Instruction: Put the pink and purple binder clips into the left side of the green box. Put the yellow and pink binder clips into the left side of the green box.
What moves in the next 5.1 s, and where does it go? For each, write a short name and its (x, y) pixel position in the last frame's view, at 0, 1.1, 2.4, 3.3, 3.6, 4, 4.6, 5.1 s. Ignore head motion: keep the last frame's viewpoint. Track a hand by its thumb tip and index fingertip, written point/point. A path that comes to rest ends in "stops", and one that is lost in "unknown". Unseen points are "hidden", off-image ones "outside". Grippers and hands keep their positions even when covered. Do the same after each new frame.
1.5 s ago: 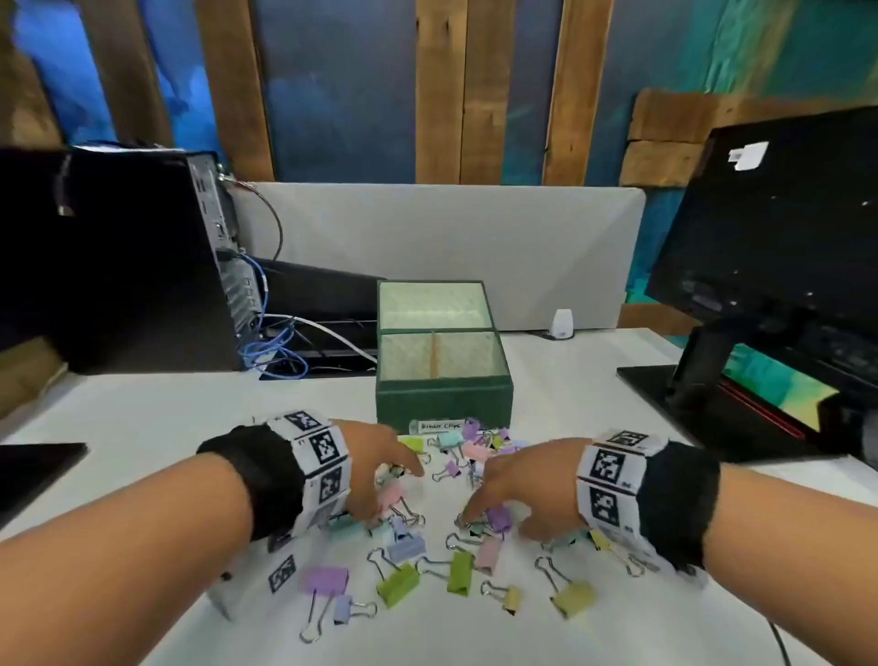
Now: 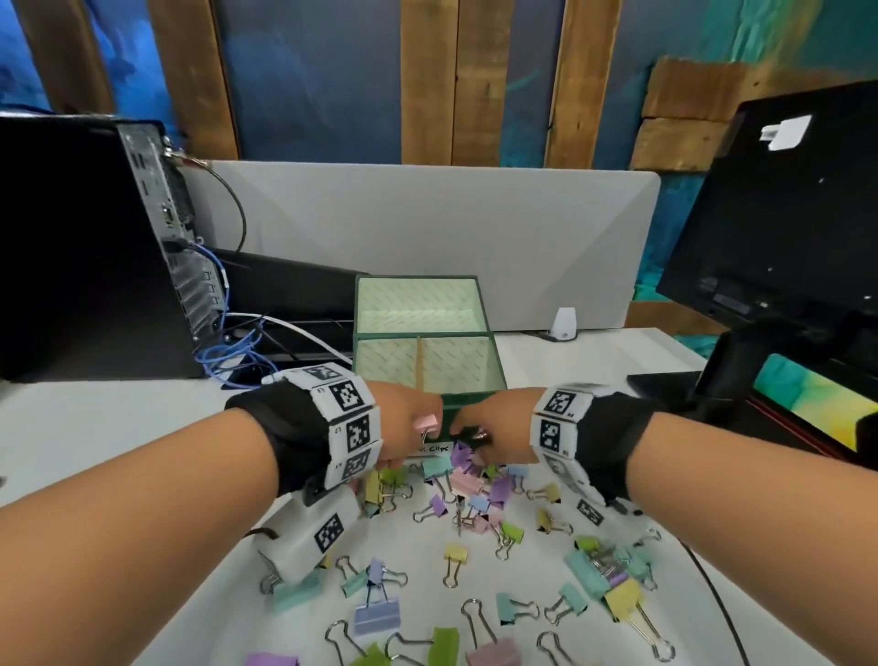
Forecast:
small pink binder clip: (427, 424) (376, 361) hidden hidden hidden hidden hidden hidden
purple binder clip: (480, 435) (402, 355) (385, 391) stops
yellow binder clip: (372, 486) (372, 486) (372, 486) (406, 451) (417, 352) hidden hidden hidden
lime green binder clip: (391, 475) (391, 475) (391, 475) (435, 477) (439, 382) hidden hidden hidden
small pink binder clip: hidden (353, 487) (353, 487) (340, 499) (343, 451) (320, 405) hidden hidden
left hand: (416, 431)/(441, 434) (362, 367)/(369, 361) (347, 508)/(365, 469) (347, 506)/(348, 489) (342, 460)/(340, 443) (317, 412)/(315, 398) (453, 364)/(450, 344) (371, 499)/(400, 462)
right hand: (474, 451)/(448, 428) (411, 365)/(407, 356) (401, 494)/(369, 467) (396, 476)/(399, 455) (398, 362)/(409, 367) (385, 361)/(389, 353) (500, 449)/(475, 446) (459, 495)/(426, 490)

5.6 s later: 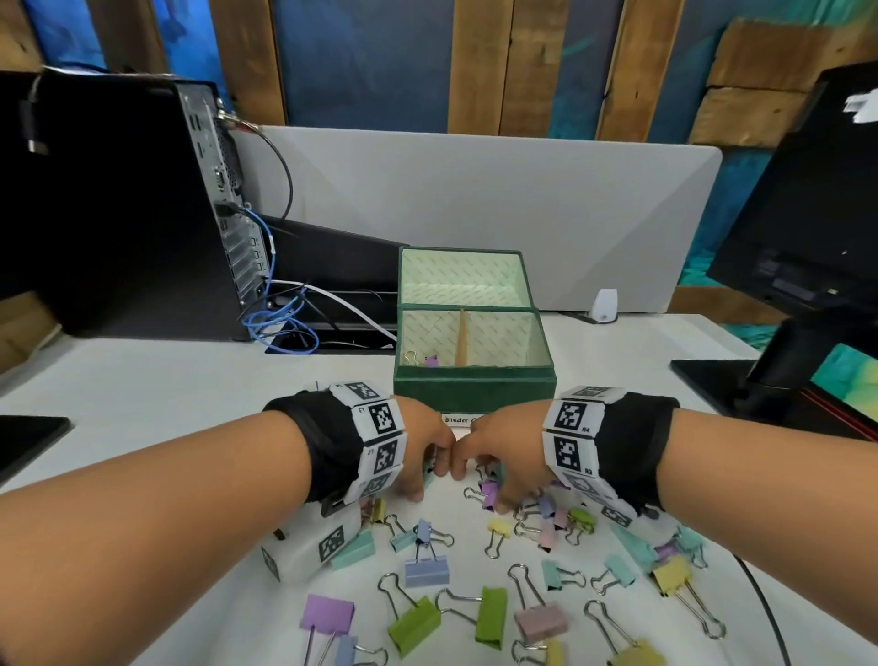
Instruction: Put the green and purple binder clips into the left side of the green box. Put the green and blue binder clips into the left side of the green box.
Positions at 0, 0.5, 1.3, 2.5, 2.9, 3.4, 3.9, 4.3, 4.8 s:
small mint green binder clip: (428, 468) (427, 445) (425, 403) (488, 329) hidden hidden hidden hidden hidden
small purple binder clip: (490, 494) (490, 494) (507, 492) (510, 352) hidden hidden hidden hidden hidden
small lime green binder clip: (352, 483) (352, 483) (352, 483) (352, 483) (352, 483) (352, 483) (352, 483) (355, 488) (330, 495)
small blue binder clip: (423, 530) (423, 530) (423, 530) (423, 530) (423, 530) (423, 530) (444, 525) (461, 520) (481, 515)
small mint green binder clip: (402, 541) (402, 541) (402, 541) (402, 541) (402, 541) (402, 541) (426, 530) (444, 522) (457, 512)
left hand: (425, 493)/(445, 464) (416, 492)/(431, 468) (433, 418)/(443, 393) (482, 332)/(488, 317) (487, 332)/(497, 317) (340, 502)/(381, 456) (372, 530)/(396, 485) (374, 521)/(381, 497) (333, 537)/(363, 501)
right hand: (494, 508)/(453, 473) (491, 511)/(451, 487) (510, 498)/(492, 484) (522, 322)/(523, 307) (519, 381)/(504, 372) (461, 525)/(390, 517) (428, 533)/(406, 525) (442, 529)/(419, 523) (486, 531)/(426, 520)

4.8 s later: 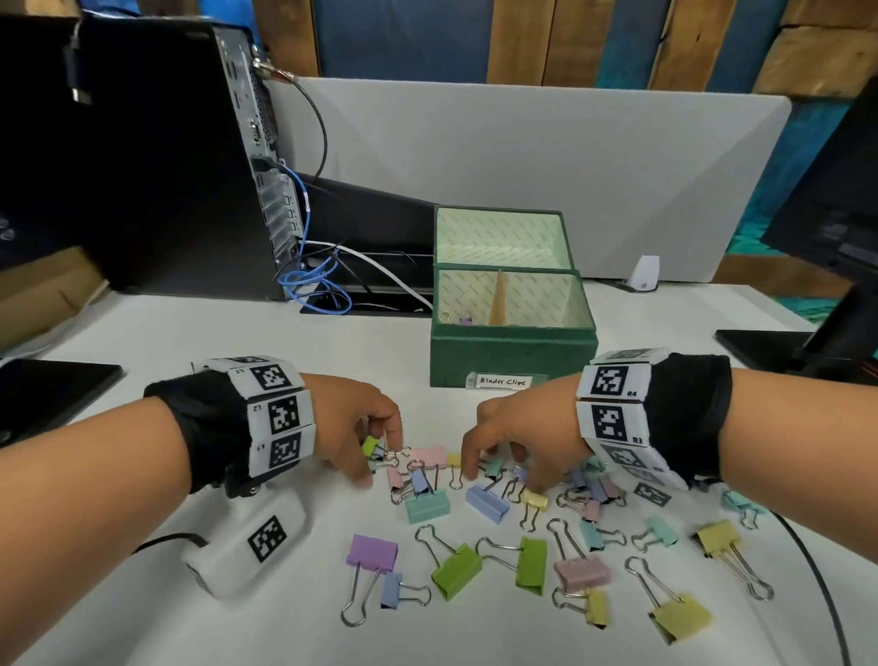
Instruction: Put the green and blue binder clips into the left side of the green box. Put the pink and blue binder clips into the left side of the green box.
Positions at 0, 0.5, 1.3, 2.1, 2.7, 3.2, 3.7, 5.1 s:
small lime green binder clip: (369, 445) (386, 439) hidden hidden hidden hidden hidden hidden
small blue binder clip: (519, 471) (539, 447) (553, 313) hidden hidden hidden hidden hidden
small mint green binder clip: (494, 467) (525, 444) hidden hidden hidden hidden hidden hidden
medium blue binder clip: (487, 503) (487, 503) (487, 503) (487, 503) (487, 503) (487, 503) (546, 465) hidden
medium pink binder clip: (428, 456) (428, 456) (428, 456) (428, 456) (428, 456) (473, 457) (483, 460) hidden
left hand: (373, 484)/(400, 453) (392, 462)/(404, 447) (499, 300)/(500, 294) (468, 378)/(497, 366) (428, 503)/(459, 447) (473, 478)/(482, 439) (474, 479)/(469, 450) (467, 477)/(454, 447)
right hand: (524, 486)/(463, 474) (534, 471)/(513, 452) (566, 295)/(565, 284) (559, 410)/(531, 404) (516, 443)/(482, 420) (501, 515)/(479, 467) (523, 467)/(499, 450) (501, 309)/(485, 296)

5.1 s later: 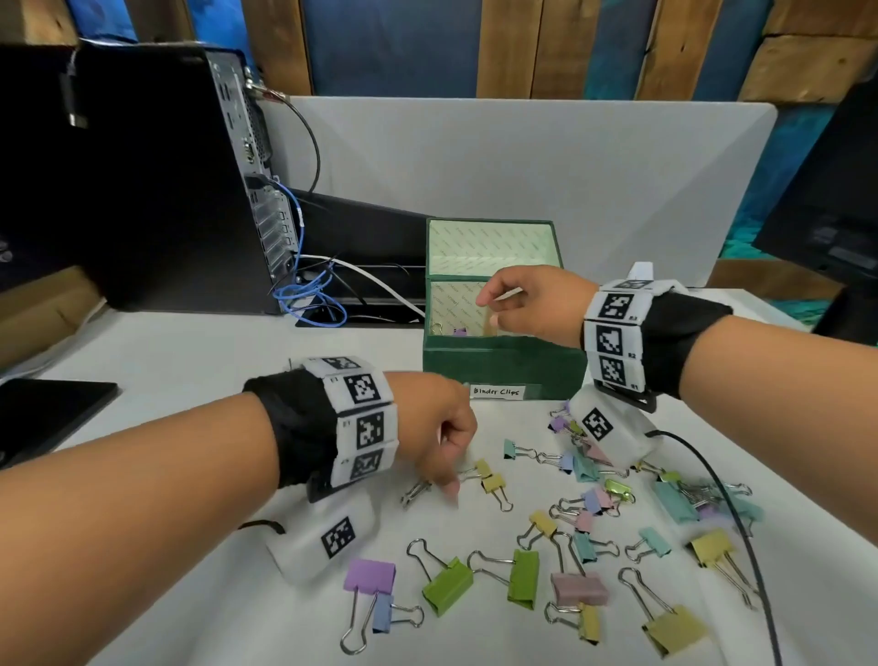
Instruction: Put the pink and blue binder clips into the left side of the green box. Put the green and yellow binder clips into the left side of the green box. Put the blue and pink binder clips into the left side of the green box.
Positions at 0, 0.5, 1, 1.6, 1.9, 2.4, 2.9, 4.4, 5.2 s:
medium mint green binder clip: (435, 515) (435, 515) (435, 515) (438, 466) (446, 459) (466, 373) hidden hidden hidden
small yellow binder clip: (492, 483) (492, 483) (492, 483) (492, 483) (520, 495) (540, 495) (574, 493) hidden hidden
small yellow binder clip: (483, 468) (483, 468) (483, 468) (500, 471) (511, 468) (526, 474) (543, 451) hidden hidden
small pink binder clip: (389, 491) (389, 491) (389, 491) (389, 491) (389, 491) (389, 491) (389, 491) (455, 455) (476, 426)
left hand: (459, 490)/(446, 460) (497, 301)/(492, 280) (452, 372)/(466, 358) (439, 475)/(450, 450) (440, 473)/(450, 445) (453, 379)/(466, 370) (448, 309)/(468, 281) (442, 461)/(458, 460) (469, 435)/(483, 429)
right hand: (491, 320)/(475, 307) (537, 428)/(508, 413) (530, 477)/(478, 446) (508, 492)/(473, 469) (522, 486)/(494, 467) (532, 485)/(508, 477) (540, 464)/(536, 458) (627, 548)/(545, 486) (572, 517)/(532, 499)

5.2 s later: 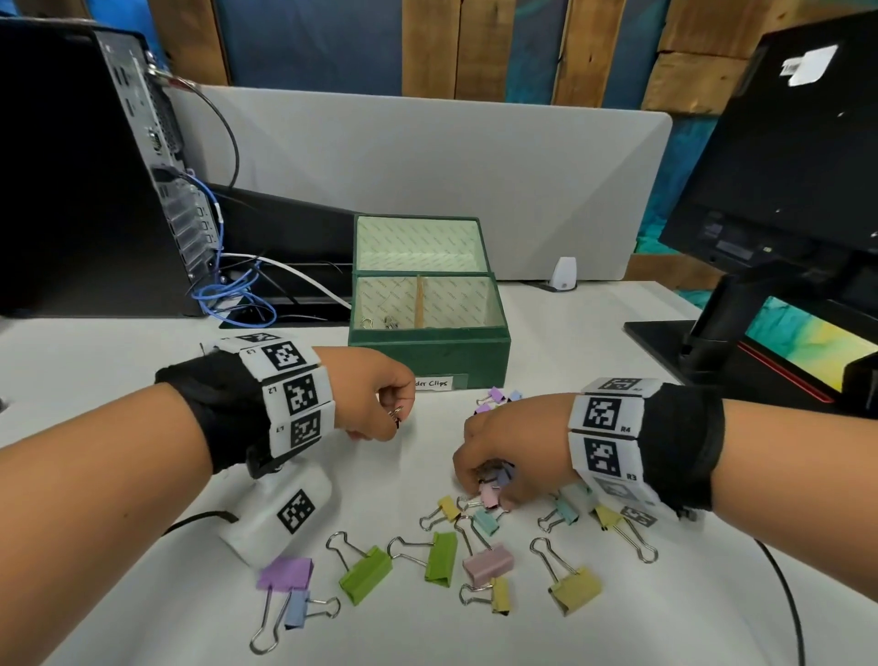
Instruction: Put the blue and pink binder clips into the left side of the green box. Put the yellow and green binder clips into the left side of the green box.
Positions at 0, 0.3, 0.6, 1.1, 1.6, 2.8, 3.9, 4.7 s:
small pink binder clip: (394, 415) (396, 412) (426, 375) hidden hidden hidden hidden hidden
small yellow binder clip: hidden hidden hidden hidden hidden hidden (578, 416) (567, 369)
small lime green binder clip: hidden hidden hidden hidden hidden (494, 421) (473, 415) (466, 416)
left hand: (393, 426)/(405, 418) (397, 425)/(407, 416) (426, 394)/(429, 378) (455, 291)/(449, 275) (483, 392)/(498, 379) (485, 429)/(501, 404) (476, 426)/(490, 406) (477, 431)/(474, 418)
right hand: (491, 496)/(455, 483) (497, 490)/(487, 486) (508, 419)/(490, 423) (507, 290)/(480, 262) (564, 417)/(538, 395) (558, 420)/(525, 406) (583, 422)/(556, 412) (549, 365)/(542, 356)

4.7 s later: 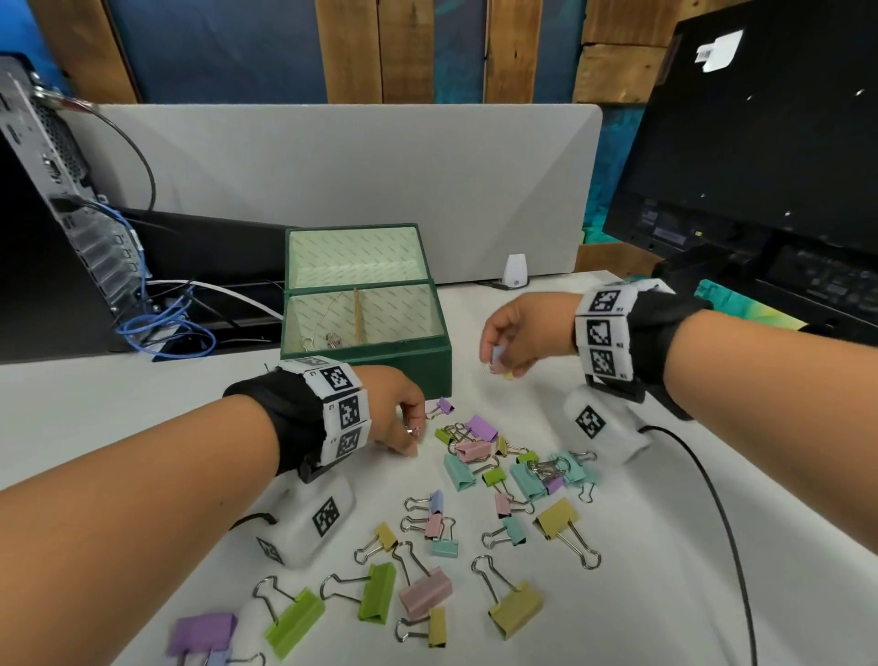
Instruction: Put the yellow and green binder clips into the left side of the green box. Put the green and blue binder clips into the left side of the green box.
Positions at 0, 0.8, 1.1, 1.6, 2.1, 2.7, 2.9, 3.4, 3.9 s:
small lime green binder clip: (444, 435) (444, 435) (444, 435) (444, 435) (444, 435) (446, 431) (446, 430) (436, 426) (426, 422)
small light blue binder clip: hidden (590, 476) (590, 476) (590, 476) (590, 476) (569, 462) (562, 447) (565, 434) (531, 415)
left hand: (422, 446)/(418, 432) (409, 326)/(404, 316) (415, 334)/(407, 323) (461, 423)/(474, 388) (451, 448)/(466, 401) (452, 444)/(451, 424) (449, 442)/(448, 424) (436, 444)/(440, 423) (421, 430)/(439, 417)
right hand: (489, 371)/(481, 363) (544, 402)/(514, 404) (552, 447)/(524, 431) (555, 457)/(515, 441) (556, 446)/(506, 430) (572, 482)/(542, 460) (561, 474)/(545, 452) (558, 466)/(562, 450) (549, 432)/(542, 434)

